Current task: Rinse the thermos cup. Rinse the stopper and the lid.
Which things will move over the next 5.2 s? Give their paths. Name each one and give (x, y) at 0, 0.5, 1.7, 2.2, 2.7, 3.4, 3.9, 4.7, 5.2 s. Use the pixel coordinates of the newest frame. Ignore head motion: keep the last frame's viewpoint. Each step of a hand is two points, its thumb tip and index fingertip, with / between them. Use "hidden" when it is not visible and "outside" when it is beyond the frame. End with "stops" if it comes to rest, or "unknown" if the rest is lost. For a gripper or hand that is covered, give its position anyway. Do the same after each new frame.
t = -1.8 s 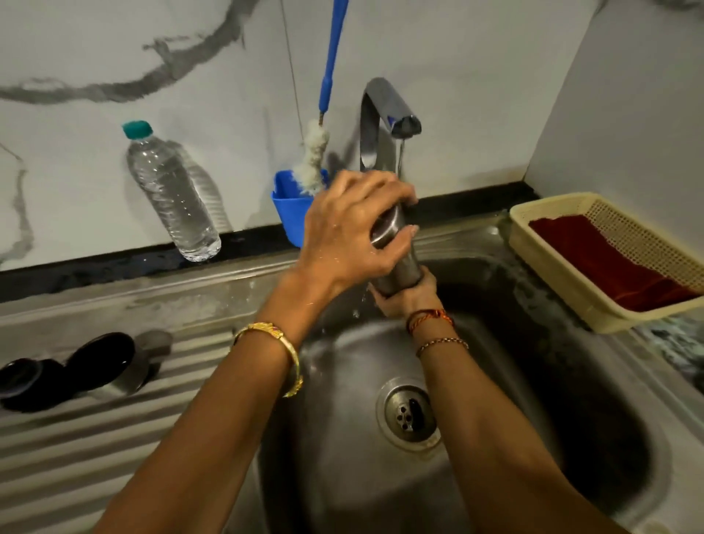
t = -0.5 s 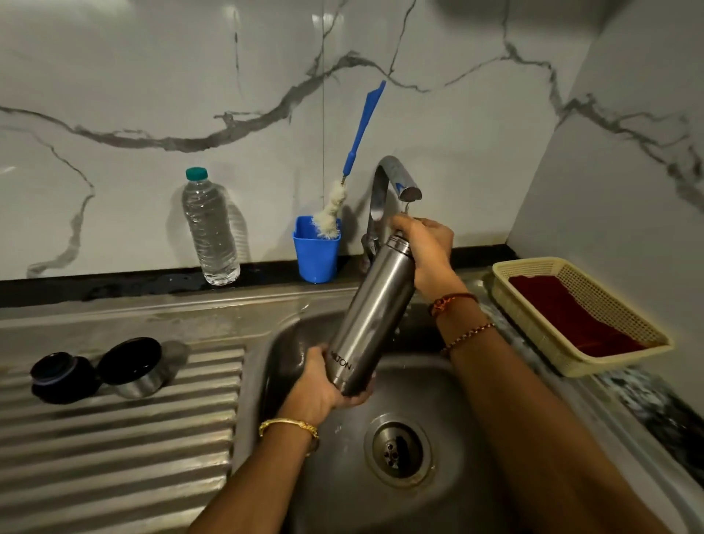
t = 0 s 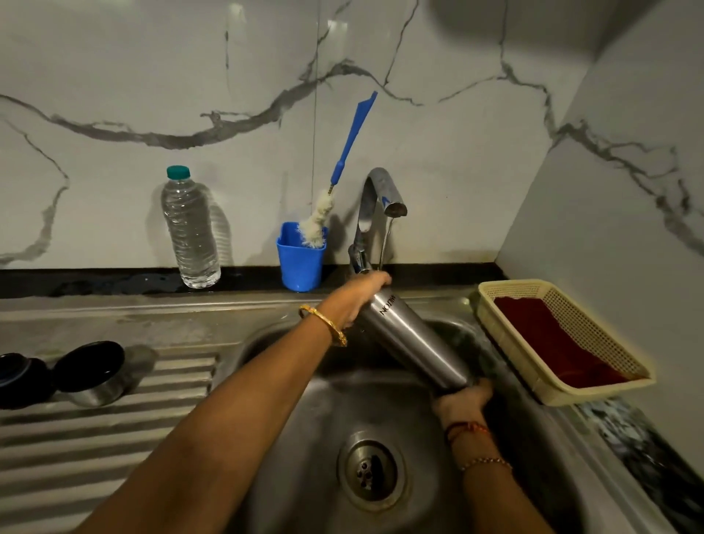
stainless steel thermos body: (416, 340) (380, 337) (245, 338) outside outside outside outside outside hidden
black thermos stopper: (20, 380) (20, 380) (20, 380) (20, 380) (20, 380) (20, 380) (3, 380) (359, 303) (355, 288)
left hand: (389, 278)/(377, 293) (421, 298)/(393, 259) (238, 341)/(193, 239) outside outside outside outside (358, 308)/(358, 276) (339, 274)/(361, 296)

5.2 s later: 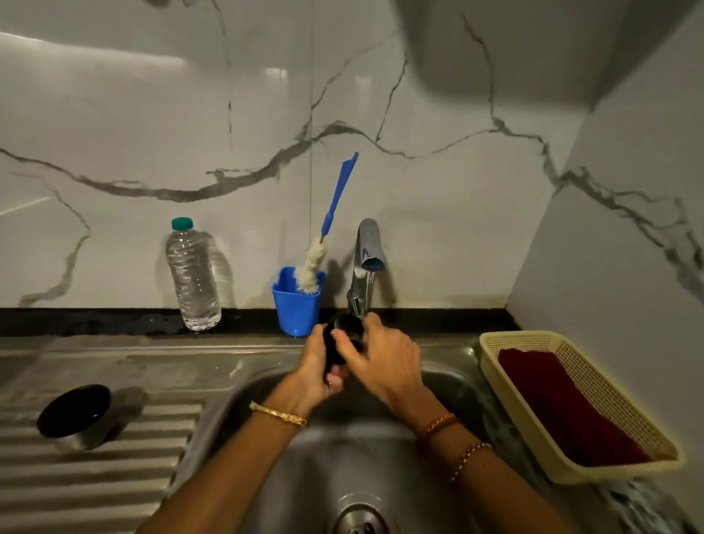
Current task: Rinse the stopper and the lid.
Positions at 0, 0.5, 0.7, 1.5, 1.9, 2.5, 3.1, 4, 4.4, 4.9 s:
black thermos stopper: (343, 337) (348, 346) (347, 344) (356, 342) (355, 326) (365, 341) (376, 349) (335, 353) (355, 340) (360, 326)
left hand: (328, 322)/(346, 347) (330, 320)/(355, 348) (331, 320)/(357, 333) (354, 317)/(371, 330) (365, 304)/(363, 318) (357, 316)/(367, 326) (373, 316)/(372, 318) (339, 316)/(350, 334) (336, 314)/(354, 327) (347, 299)/(368, 302)
right hand: (335, 324)/(357, 324) (349, 317)/(359, 348) (350, 311)/(355, 336) (362, 343)/(364, 310) (375, 313)/(360, 334) (377, 326)/(365, 355) (372, 324)/(358, 343) (342, 355)/(329, 314) (365, 317)/(348, 299) (378, 311)/(371, 291)

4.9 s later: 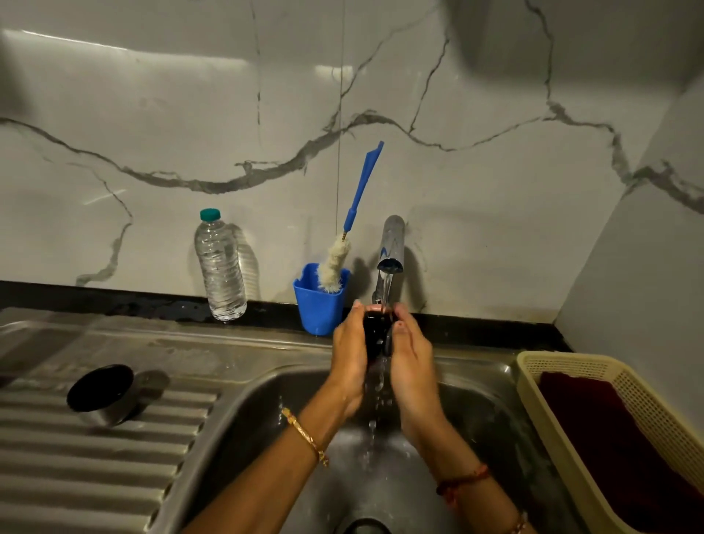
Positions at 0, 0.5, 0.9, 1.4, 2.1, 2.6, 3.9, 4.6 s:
black thermos stopper: (377, 331) (375, 345) (399, 345) (360, 338) (397, 363) (373, 410) (76, 378) (54, 380)
left hand: (365, 302)/(388, 307) (370, 311)/(390, 312) (402, 322)/(407, 310) (368, 312)/(386, 322) (412, 362)/(397, 334) (368, 409)/(370, 385) (48, 364)/(50, 371) (25, 353)/(33, 335)
right hand: (397, 318)/(391, 295) (389, 322)/(381, 299) (400, 330)/(380, 325) (367, 323)/(360, 295) (399, 367)/(383, 360) (389, 390)/(369, 401) (61, 353)/(86, 360) (73, 366)/(86, 363)

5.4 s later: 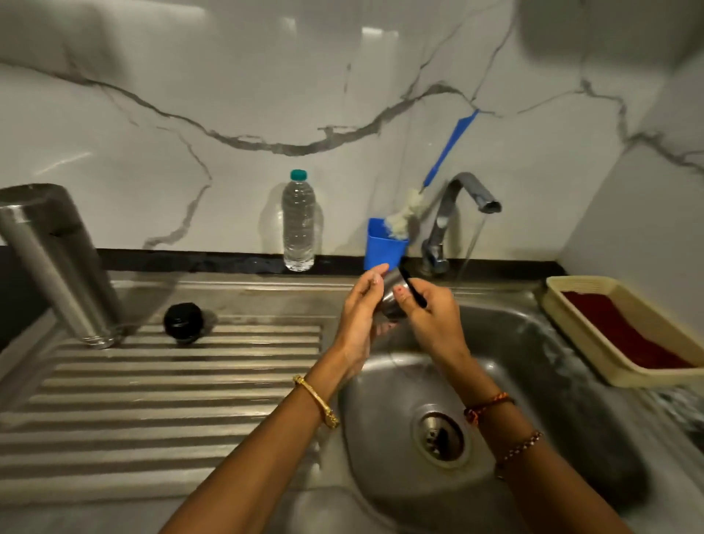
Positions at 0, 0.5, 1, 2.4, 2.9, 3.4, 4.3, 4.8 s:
steel cup lid with black lining: (397, 294) (433, 289) (431, 286) (444, 275) (443, 281) (434, 290) (439, 283) (455, 289)
left hand: (380, 276)/(393, 264) (431, 260)/(440, 270) (435, 254)/(451, 263) (443, 248)/(453, 257) (439, 257)/(450, 267) (443, 263)/(444, 274) (447, 258)/(448, 270) (450, 278)/(457, 274)
right hand: (394, 286)/(385, 290) (451, 314)/(441, 303) (450, 304)/(440, 294) (453, 277)/(446, 280) (441, 269)/(427, 278) (441, 293)/(441, 299) (449, 297)/(443, 298) (468, 265)/(455, 259)

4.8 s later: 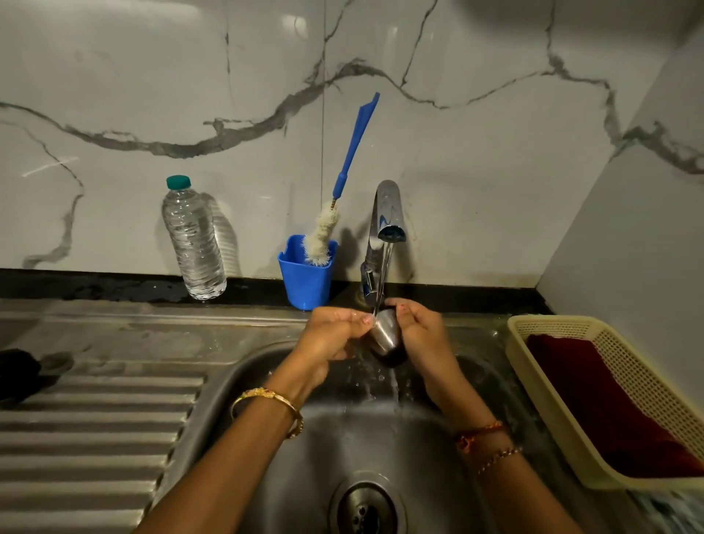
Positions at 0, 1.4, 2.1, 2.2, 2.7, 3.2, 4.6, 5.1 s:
steel cup lid with black lining: (386, 333) (377, 318) (376, 307) (375, 314) (354, 313) (365, 314) (406, 360) (383, 339)
left hand: (371, 321)/(379, 317) (358, 324)/(372, 309) (358, 313)/(376, 289) (359, 319)/(379, 294) (362, 292)/(362, 294) (358, 301)/(370, 291) (412, 329)/(417, 321) (381, 313)/(381, 312)
right hand: (396, 304)/(383, 295) (356, 353)/(366, 309) (353, 335)/(379, 288) (351, 340)/(370, 301) (332, 334)/(360, 278) (368, 323)/(367, 315) (402, 324)/(382, 328) (376, 302)/(368, 313)

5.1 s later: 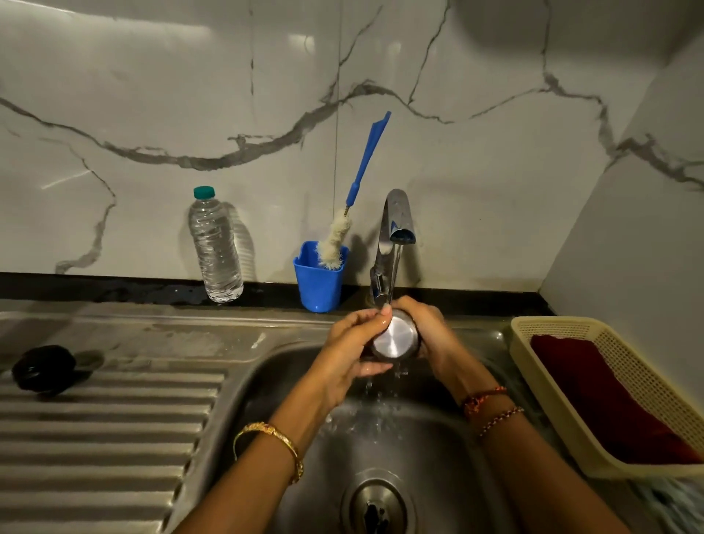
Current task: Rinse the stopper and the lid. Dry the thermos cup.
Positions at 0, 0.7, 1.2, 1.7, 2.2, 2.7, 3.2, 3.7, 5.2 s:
steel cup lid with black lining: (394, 335) (377, 305) (392, 334) (352, 402) (180, 379) (135, 369) (121, 371) stops
left hand: (392, 310)/(392, 311) (388, 336)/(376, 285) (406, 327)/(381, 313) (327, 409)/(323, 381) (174, 403)/(161, 354) (121, 389)/(117, 357) (102, 385)/(100, 346) (206, 428)/(240, 388) (252, 404)/(250, 371)
right hand: (387, 301)/(379, 312) (392, 283)/(372, 276) (380, 304)/(382, 314) (321, 385)/(344, 382) (141, 387)/(176, 350) (129, 356)/(152, 338) (120, 353)/(154, 333) (278, 417)/(267, 401) (502, 350)/(495, 326)

